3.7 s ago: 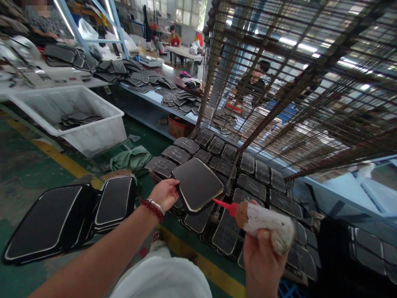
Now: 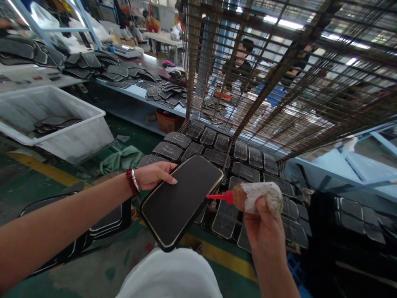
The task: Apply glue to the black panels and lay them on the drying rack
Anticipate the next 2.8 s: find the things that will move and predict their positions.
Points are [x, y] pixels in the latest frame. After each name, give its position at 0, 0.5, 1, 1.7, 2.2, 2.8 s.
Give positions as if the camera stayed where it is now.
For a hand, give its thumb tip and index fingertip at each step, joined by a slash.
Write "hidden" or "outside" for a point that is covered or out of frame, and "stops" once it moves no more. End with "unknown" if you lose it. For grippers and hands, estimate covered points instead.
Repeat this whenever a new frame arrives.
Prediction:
glue bottle with red nozzle: [256, 198] [248, 205] [247, 210] [242, 194] [237, 193] [246, 205]
black panel with pale edging: [182, 200] [183, 196] [181, 184] [192, 187] [202, 201] [205, 202]
left hand: [177, 185]/[188, 176] [180, 181]/[188, 174] [177, 174]/[182, 168] [183, 183]/[186, 172] [196, 191]/[200, 181] [199, 192]/[205, 183]
right hand: [260, 197]/[261, 191] [252, 205]/[255, 190] [249, 211]/[253, 194] [247, 192]/[244, 186] [241, 196]/[248, 183] [250, 203]/[253, 189]

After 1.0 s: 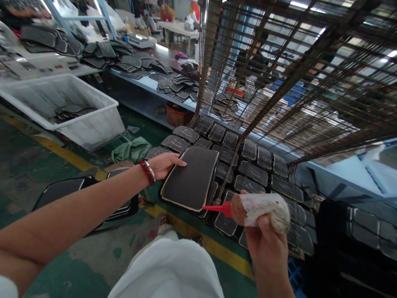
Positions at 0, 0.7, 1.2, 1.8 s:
glue bottle with red nozzle: [257, 210] [253, 194] [248, 193] [256, 205]
black panel with pale edging: [190, 178] [201, 182] [210, 196] [213, 198]
left hand: [186, 167]/[192, 162] [192, 177]/[195, 167] [205, 187]/[210, 177] [208, 188]/[214, 179]
right hand: [261, 212]/[265, 195] [259, 193]/[255, 186] [253, 196]/[260, 183] [261, 204]/[264, 190]

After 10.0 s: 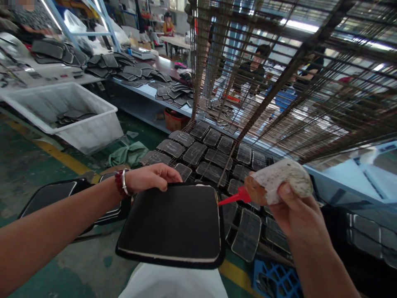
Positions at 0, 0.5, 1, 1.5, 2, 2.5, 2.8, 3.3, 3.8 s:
glue bottle with red nozzle: [276, 184] [280, 197] [282, 200] [286, 196] [264, 203] [250, 216] [243, 224] [251, 218] [264, 214]
black panel with pale edging: [171, 223] [172, 214] [175, 208] [180, 208] [179, 209] [178, 202] [179, 197] [177, 182] [188, 182]
left hand: [164, 194]/[182, 189] [165, 188]/[180, 184] [165, 184]/[178, 176] [169, 186]/[177, 173] [170, 186]/[178, 174] [169, 183]/[176, 171] [168, 179]/[173, 169] [162, 175]/[162, 165] [168, 184]/[168, 177]
right hand: [281, 183]/[279, 172] [287, 196]/[283, 177] [291, 198]/[283, 183] [290, 193]/[289, 186] [268, 202]/[272, 194] [251, 219]/[259, 201] [244, 230]/[254, 206] [252, 221]/[263, 203] [264, 214]/[279, 205]

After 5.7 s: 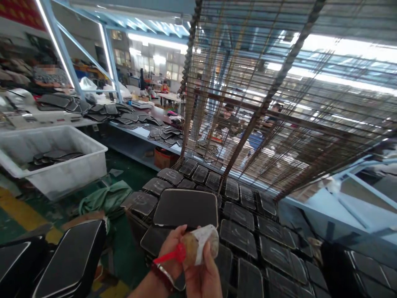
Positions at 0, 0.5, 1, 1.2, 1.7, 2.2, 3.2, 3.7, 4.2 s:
glue bottle with red nozzle: [198, 246] [214, 245] [210, 251] [235, 240] [254, 218] [253, 221] [232, 237] [227, 252] [229, 257]
black panel with pale edging: [186, 209] [179, 221] [173, 234] [169, 234] [165, 246] [167, 248] [166, 244] [167, 236] [166, 226]
left hand: [191, 225]/[198, 224] [154, 238]/[158, 233] [165, 216]/[175, 198] [159, 224]/[174, 205] [150, 230]/[171, 209] [156, 228]/[174, 210] [162, 222]/[176, 211] [160, 219]/[171, 210] [158, 213]/[165, 206]
right hand: [208, 243]/[204, 234] [223, 239]/[211, 228] [218, 239]/[209, 229] [242, 230]/[233, 219] [258, 218]/[257, 206] [256, 218]/[257, 210] [235, 237]/[237, 225] [228, 252]/[235, 231] [231, 256]/[236, 238]

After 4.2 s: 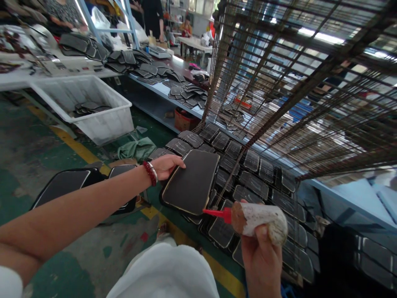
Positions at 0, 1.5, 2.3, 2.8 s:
glue bottle with red nozzle: [257, 221] [243, 177] [255, 230] outside
black panel with pale edging: [192, 181] [188, 187] [202, 177] [227, 202]
left hand: [185, 169]/[191, 165] [184, 172]/[193, 165] [196, 171]/[199, 167] [224, 193]/[228, 190]
right hand: [261, 222]/[265, 207] [241, 180]/[255, 171] [260, 229]/[256, 222] outside

